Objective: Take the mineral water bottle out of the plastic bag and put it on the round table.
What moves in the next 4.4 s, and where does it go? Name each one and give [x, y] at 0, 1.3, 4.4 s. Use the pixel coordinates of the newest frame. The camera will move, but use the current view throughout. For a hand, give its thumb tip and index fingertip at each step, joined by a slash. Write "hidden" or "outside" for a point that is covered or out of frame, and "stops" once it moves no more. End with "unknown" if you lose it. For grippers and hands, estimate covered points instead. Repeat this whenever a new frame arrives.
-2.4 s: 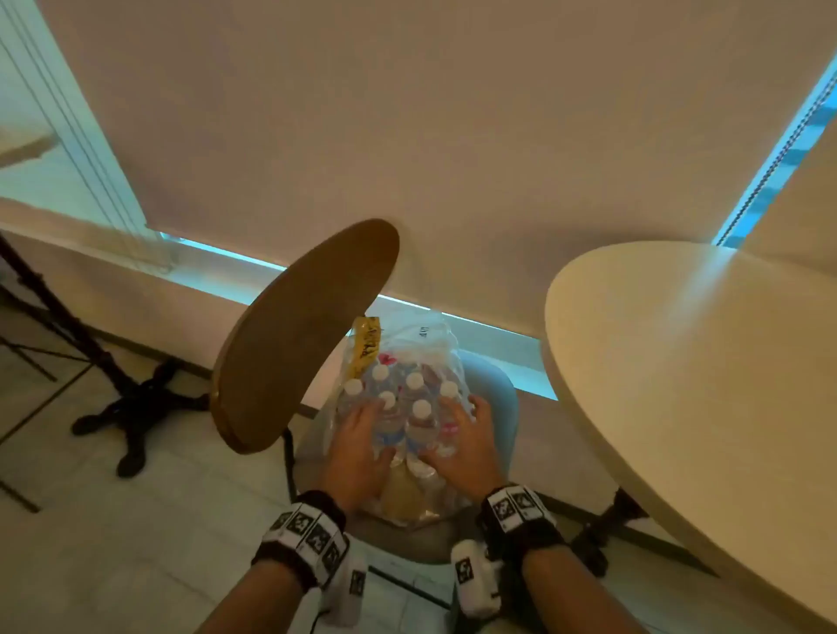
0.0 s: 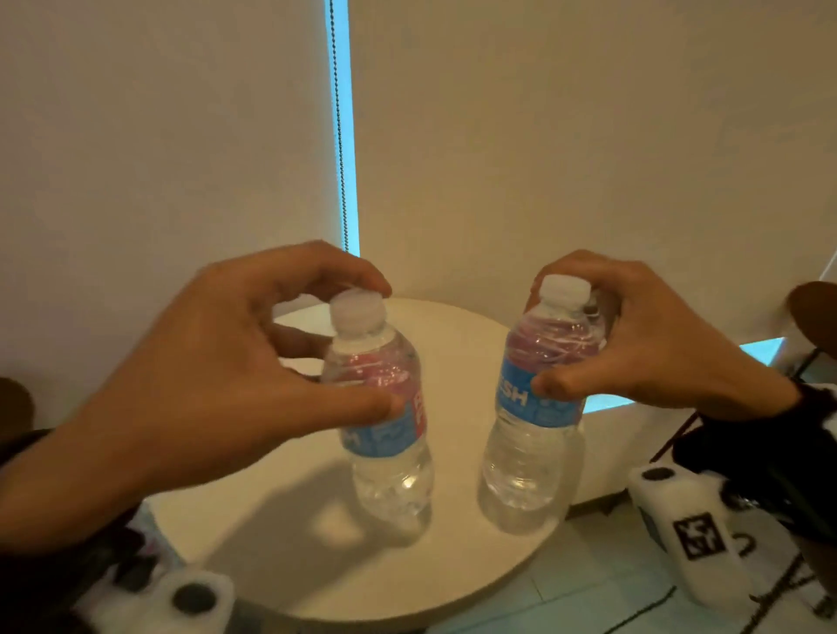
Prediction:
water bottle with pink and blue label: hidden [515, 378] [389, 411]

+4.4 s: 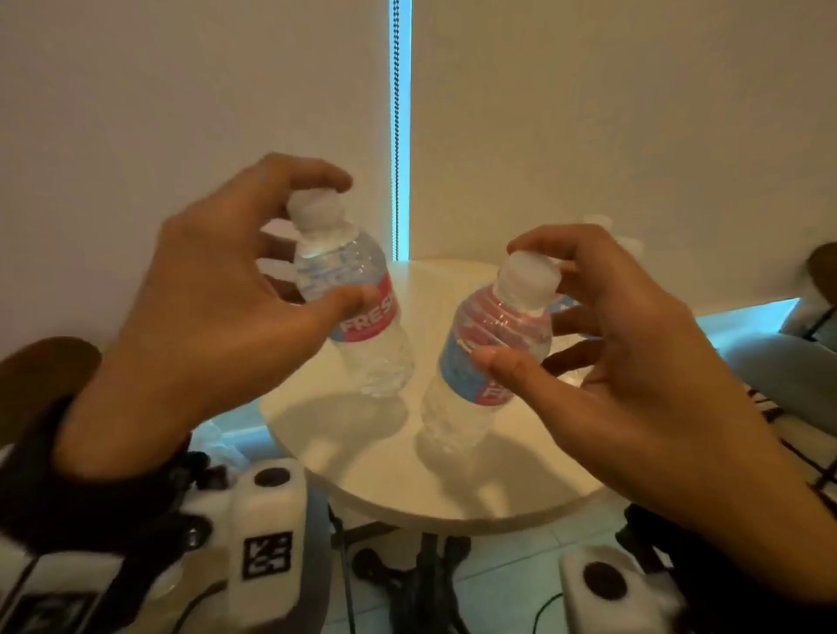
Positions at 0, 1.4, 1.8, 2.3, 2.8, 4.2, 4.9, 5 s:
water bottle with pink and blue label: [353, 298] [464, 247] stops
water bottle with pink and blue label: [487, 356] [534, 294] stops
water bottle with pink and blue label: hidden hidden hidden hidden [142, 534] [211, 326] [389, 314] [391, 313]
water bottle with pink and blue label: hidden hidden hidden hidden [170, 506] [384, 387] [434, 347] [435, 346]
left hand: [375, 308]/[359, 189] [423, 301]/[397, 225] [143, 480]/[124, 453] [133, 545]/[118, 516] [136, 542]/[106, 506] [206, 311]/[179, 238] [416, 292]/[412, 223] [420, 289]/[415, 224]
right hand: [468, 372]/[491, 263] [546, 353]/[598, 270] outside/[152, 609] [146, 534]/[146, 515] [136, 520]/[134, 529] [290, 422]/[339, 308] [394, 326]/[430, 271] [396, 322]/[436, 261]

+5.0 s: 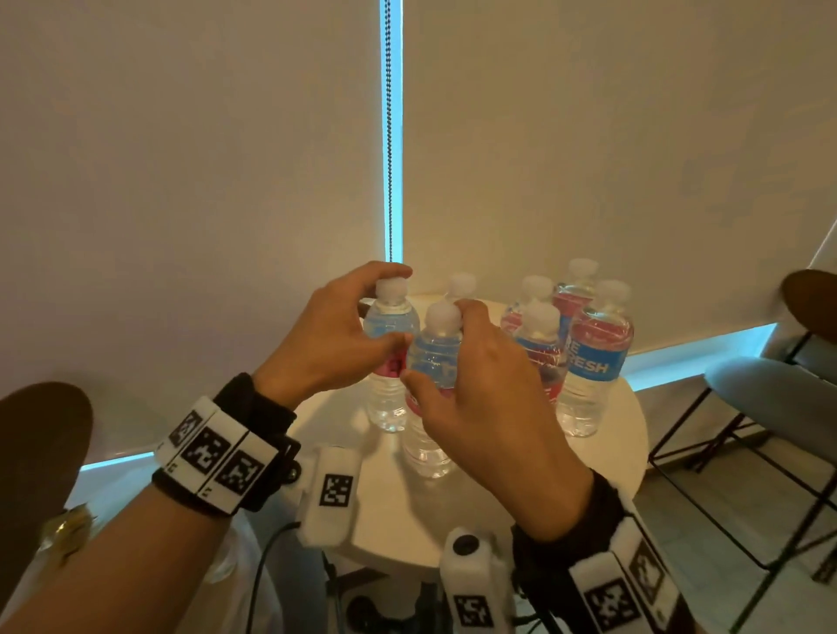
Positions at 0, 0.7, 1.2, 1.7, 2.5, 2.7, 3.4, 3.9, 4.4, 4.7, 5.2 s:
water bottle with pink and blue label: [390, 354] [394, 347] [393, 308] stops
water bottle with pink and blue label: [434, 387] [432, 378] [433, 345] stops
water bottle with pink and blue label: hidden hidden hidden hidden [99, 585] [108, 592] [61, 509] [294, 364] [327, 333] [323, 340] [319, 349]
water bottle with pink and blue label: hidden hidden hidden hidden [170, 541] [175, 567] [193, 558] [350, 414] [355, 399] stops
left hand: [420, 333]/[413, 271] [420, 334]/[404, 250] [202, 447]/[196, 434] [121, 608]/[109, 611] [124, 587]/[83, 580] [128, 614]/[82, 583] [121, 504]/[69, 437] [327, 352]/[319, 296] [347, 341]/[351, 294] [345, 340]/[348, 292] [343, 348]/[332, 285]
right hand: [399, 370]/[436, 309] [386, 394]/[449, 306] [188, 621]/[188, 592] [175, 586]/[190, 545] [143, 550]/[176, 525] [140, 599]/[171, 545] [136, 592]/[181, 489] [311, 388]/[338, 368] [314, 376]/[345, 355] [318, 379]/[359, 318] [313, 401]/[359, 326]

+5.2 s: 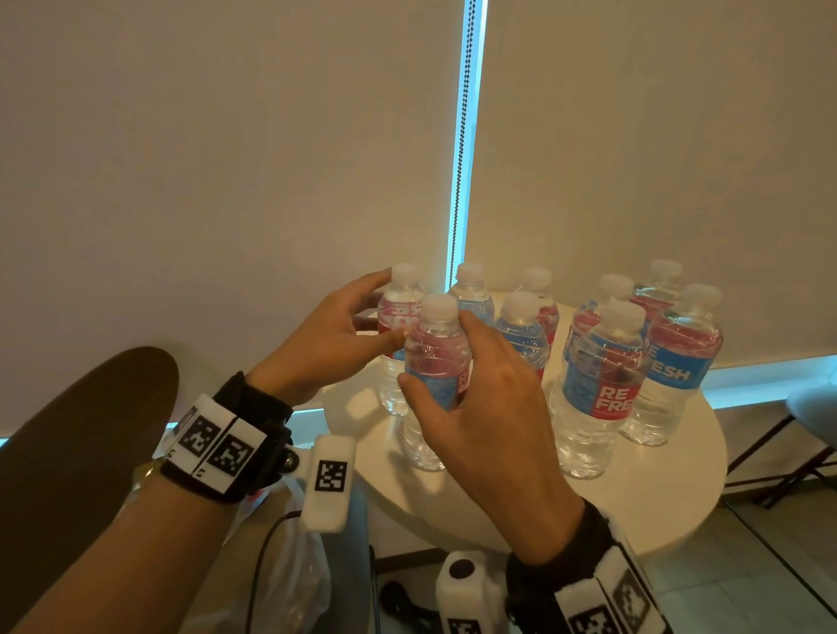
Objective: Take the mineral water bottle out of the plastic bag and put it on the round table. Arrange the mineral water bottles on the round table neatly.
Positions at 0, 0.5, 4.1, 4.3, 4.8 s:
left hand: [419, 331]/[409, 271] [258, 469]/[259, 450] unknown
right hand: [394, 376]/[439, 311] [290, 527]/[289, 511] unknown

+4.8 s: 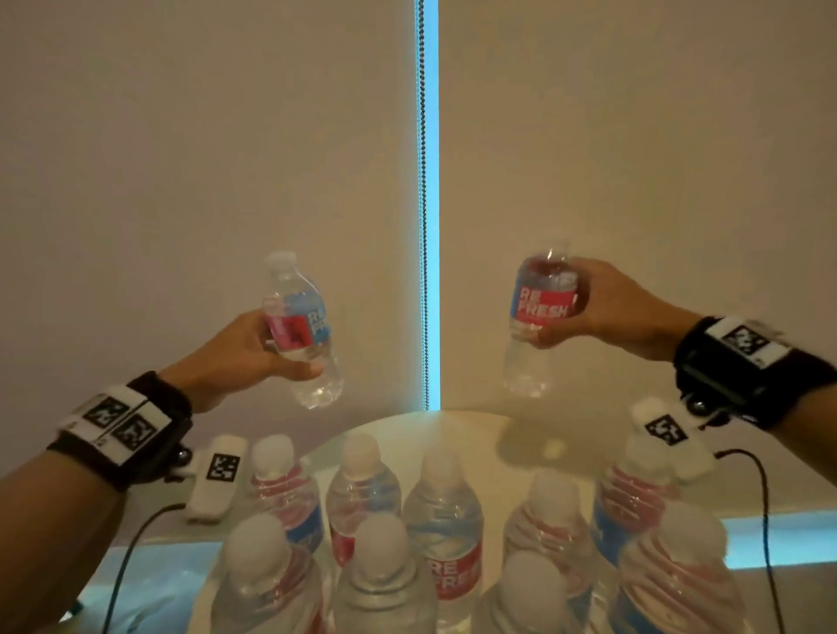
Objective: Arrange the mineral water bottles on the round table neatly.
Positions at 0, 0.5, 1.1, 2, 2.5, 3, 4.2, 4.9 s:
water bottle with pink and blue label: [630, 512] [630, 512] [630, 512] [630, 512] [630, 512] hidden [509, 381] [510, 378]
water bottle with pink and blue label: [284, 499] [284, 499] [284, 499] [284, 499] [284, 499] hidden [470, 387] [472, 385]
water bottle with pink and blue label: [301, 331] [368, 384] [388, 385] [394, 381] stops
water bottle with pink and blue label: [541, 318] [451, 383] [429, 380] stops
left hand: [325, 372]/[324, 332] [377, 419]/[385, 385] [397, 419]/[407, 381] [286, 366]/[299, 358] unknown
right hand: [537, 346]/[524, 278] [457, 409]/[444, 368] [430, 402]/[421, 362] [560, 353]/[554, 343] unknown

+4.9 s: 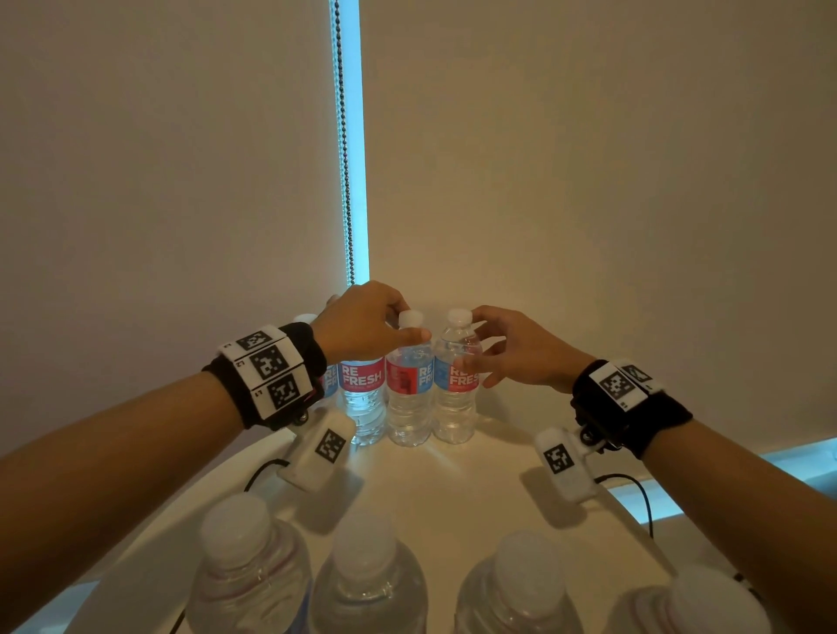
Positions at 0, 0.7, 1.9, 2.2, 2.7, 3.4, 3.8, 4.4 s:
water bottle with pink and blue label: [456, 376] [453, 394] stops
water bottle with pink and blue label: [693, 609] [693, 609] [623, 575] [456, 425] [364, 412] [364, 410] [353, 452] [353, 452]
water bottle with pink and blue label: [249, 575] [249, 575] [242, 536] [276, 446] [302, 420] [304, 421] [276, 470] [276, 470]
left hand: [432, 333]/[409, 320] [351, 304]/[351, 283] [235, 533]/[280, 453] [291, 421]/[296, 383] [326, 390]/[311, 364] [318, 394]/[295, 350] outside/[122, 443] outside/[119, 615]
right hand: [455, 362]/[455, 328] [512, 352]/[512, 315] [687, 627]/[609, 457] [458, 419]/[461, 367] [350, 405]/[360, 360] [361, 405]/[377, 349] [535, 404]/[506, 371] outside/[498, 499]

